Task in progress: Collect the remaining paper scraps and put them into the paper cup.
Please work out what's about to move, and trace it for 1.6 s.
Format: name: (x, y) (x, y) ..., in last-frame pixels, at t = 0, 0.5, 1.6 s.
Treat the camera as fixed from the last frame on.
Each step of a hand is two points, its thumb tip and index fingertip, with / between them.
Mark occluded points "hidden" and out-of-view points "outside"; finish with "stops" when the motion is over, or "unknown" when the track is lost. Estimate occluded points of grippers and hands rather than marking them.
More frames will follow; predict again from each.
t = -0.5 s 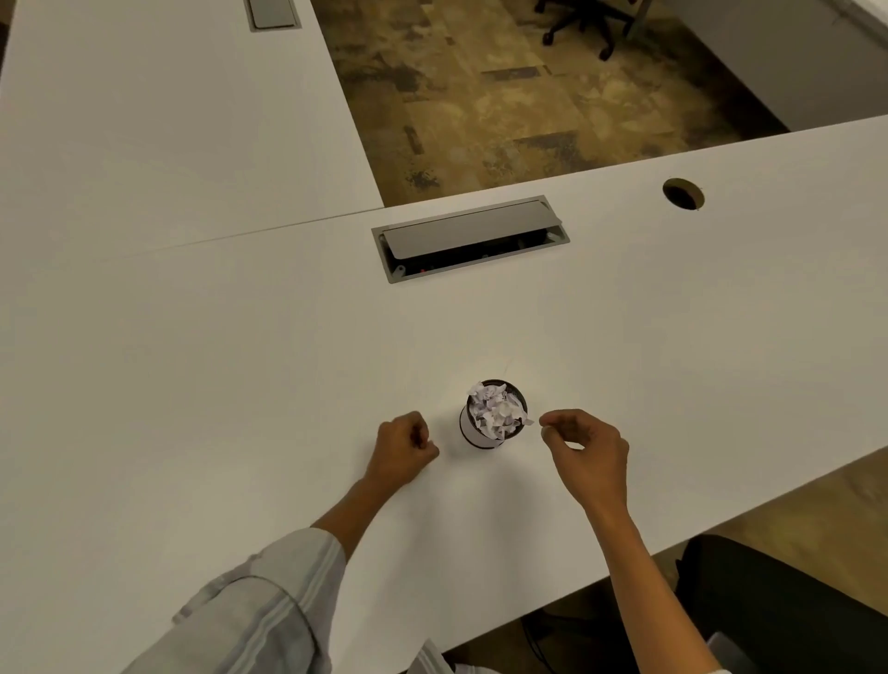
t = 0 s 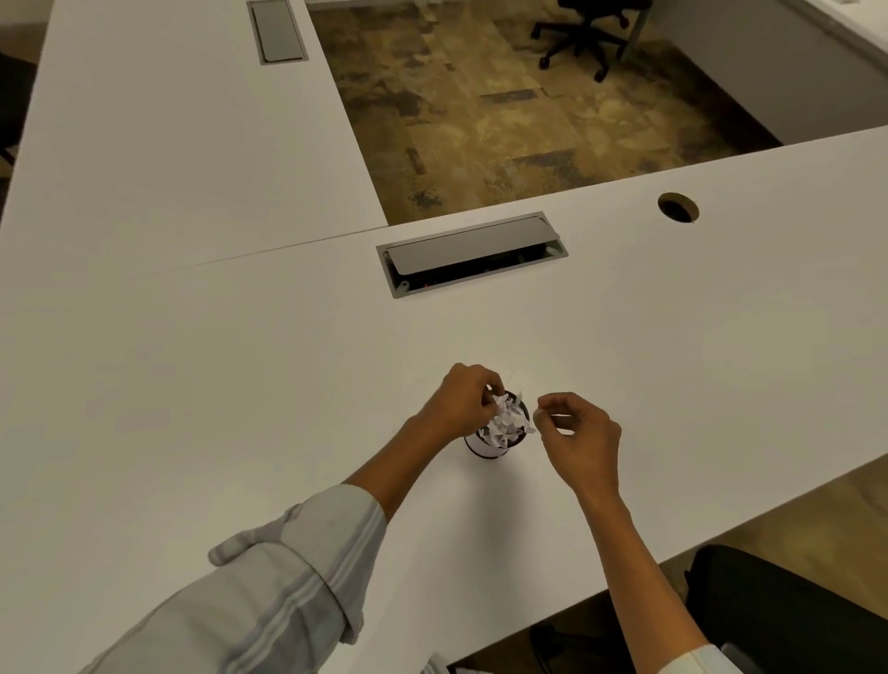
left hand: (492, 404)/(499, 395) (465, 405)/(457, 394) (466, 422)/(468, 404)
right hand: (541, 414)/(539, 406) (561, 394)/(554, 387) (516, 399)/(509, 395)

